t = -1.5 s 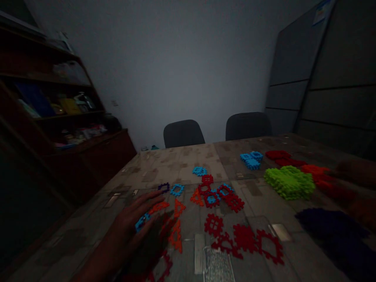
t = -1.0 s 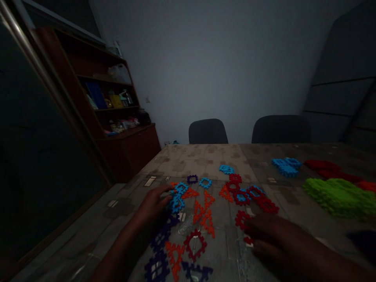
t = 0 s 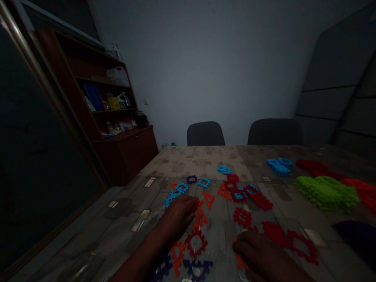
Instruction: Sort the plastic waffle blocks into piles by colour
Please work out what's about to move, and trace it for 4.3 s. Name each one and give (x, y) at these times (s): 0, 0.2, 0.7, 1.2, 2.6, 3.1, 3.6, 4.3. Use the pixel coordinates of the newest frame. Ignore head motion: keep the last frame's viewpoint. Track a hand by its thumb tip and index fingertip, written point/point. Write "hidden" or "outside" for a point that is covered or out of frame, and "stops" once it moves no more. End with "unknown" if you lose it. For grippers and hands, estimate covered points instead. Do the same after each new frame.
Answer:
orange triangle block: (200, 219) (200, 219) (222, 238) (230, 257) (244, 249) (241, 257) stops
orange triangle block: (240, 257) (242, 263) (248, 266) (248, 266) (249, 264) hidden hidden hidden
left hand: (192, 213)/(200, 203) (193, 209)/(200, 199) (217, 233)/(222, 213) (213, 234)/(221, 217) (200, 213)/(206, 208) (197, 212)/(204, 206) (189, 204)/(195, 197) unknown
right hand: (259, 278)/(233, 255) (257, 279)/(228, 254) (252, 226)/(242, 222) (252, 232)/(244, 235) (261, 253)/(244, 243) (266, 273)/(238, 235) (264, 268)/(238, 237) (225, 200)/(219, 195)

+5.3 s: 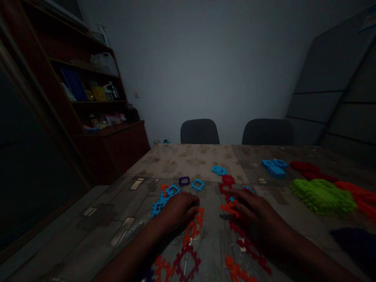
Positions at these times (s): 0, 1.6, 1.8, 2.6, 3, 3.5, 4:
orange triangle block: (199, 215) (197, 215) (197, 215) (198, 216) (201, 216) (242, 258) (242, 260)
orange triangle block: (230, 210) (240, 270) (241, 275) (241, 275) (241, 275) hidden hidden
left hand: (194, 210)/(198, 210) (188, 192)/(193, 187) (183, 190)/(190, 186) (194, 216)/(196, 213) (194, 212)/(195, 213) (235, 244)/(229, 249) (234, 239)/(228, 252)
right hand: (235, 204)/(224, 193) (241, 264)/(219, 247) (252, 274)/(230, 245) outside/(235, 250) (253, 264)/(238, 242) (245, 257)/(242, 247) (246, 273)/(237, 250)

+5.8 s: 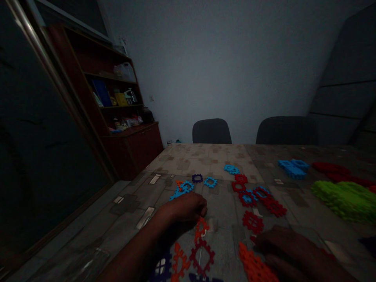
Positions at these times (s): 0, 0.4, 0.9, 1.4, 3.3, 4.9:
orange triangle block: (201, 229) (201, 230) (205, 224) (251, 252) (255, 267) hidden
orange triangle block: (179, 261) (179, 261) (179, 261) hidden (179, 269) (256, 265)
left hand: (195, 220)/(201, 219) (191, 228)/(204, 222) (196, 220)/(198, 219) (234, 227)/(233, 237) (188, 255)/(185, 268) (201, 200)/(213, 199)
right hand: (266, 256)/(255, 244) (268, 252)/(257, 245) (268, 246)/(259, 247) (266, 279)/(252, 256) unknown

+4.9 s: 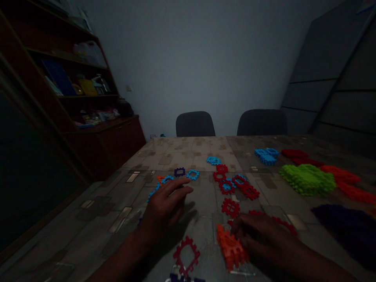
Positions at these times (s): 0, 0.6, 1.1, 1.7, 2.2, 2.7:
orange triangle block: (161, 179) (161, 179) (161, 184) (187, 196) (227, 225) (227, 225)
left hand: (179, 195)/(191, 192) (156, 178)/(155, 175) (166, 185)/(163, 184) (182, 199)/(182, 199) (215, 229)/(220, 231) (214, 229)/(214, 229)

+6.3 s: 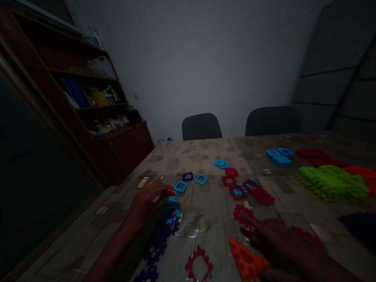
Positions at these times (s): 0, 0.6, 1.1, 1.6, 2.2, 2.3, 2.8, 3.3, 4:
orange triangle block: (170, 191) (245, 254) (239, 242) (247, 255) (252, 243) (249, 245) (245, 256) (244, 259) (244, 261)
left hand: (170, 194)/(172, 196) (245, 257)/(239, 264) unknown
right hand: (263, 269)/(246, 225) (248, 259)/(244, 252) (246, 261)/(247, 242) (253, 256)/(234, 228) (251, 226)/(240, 218) (246, 229)/(234, 219) (236, 232)/(216, 222) (258, 279)/(232, 247) outside/(224, 231)

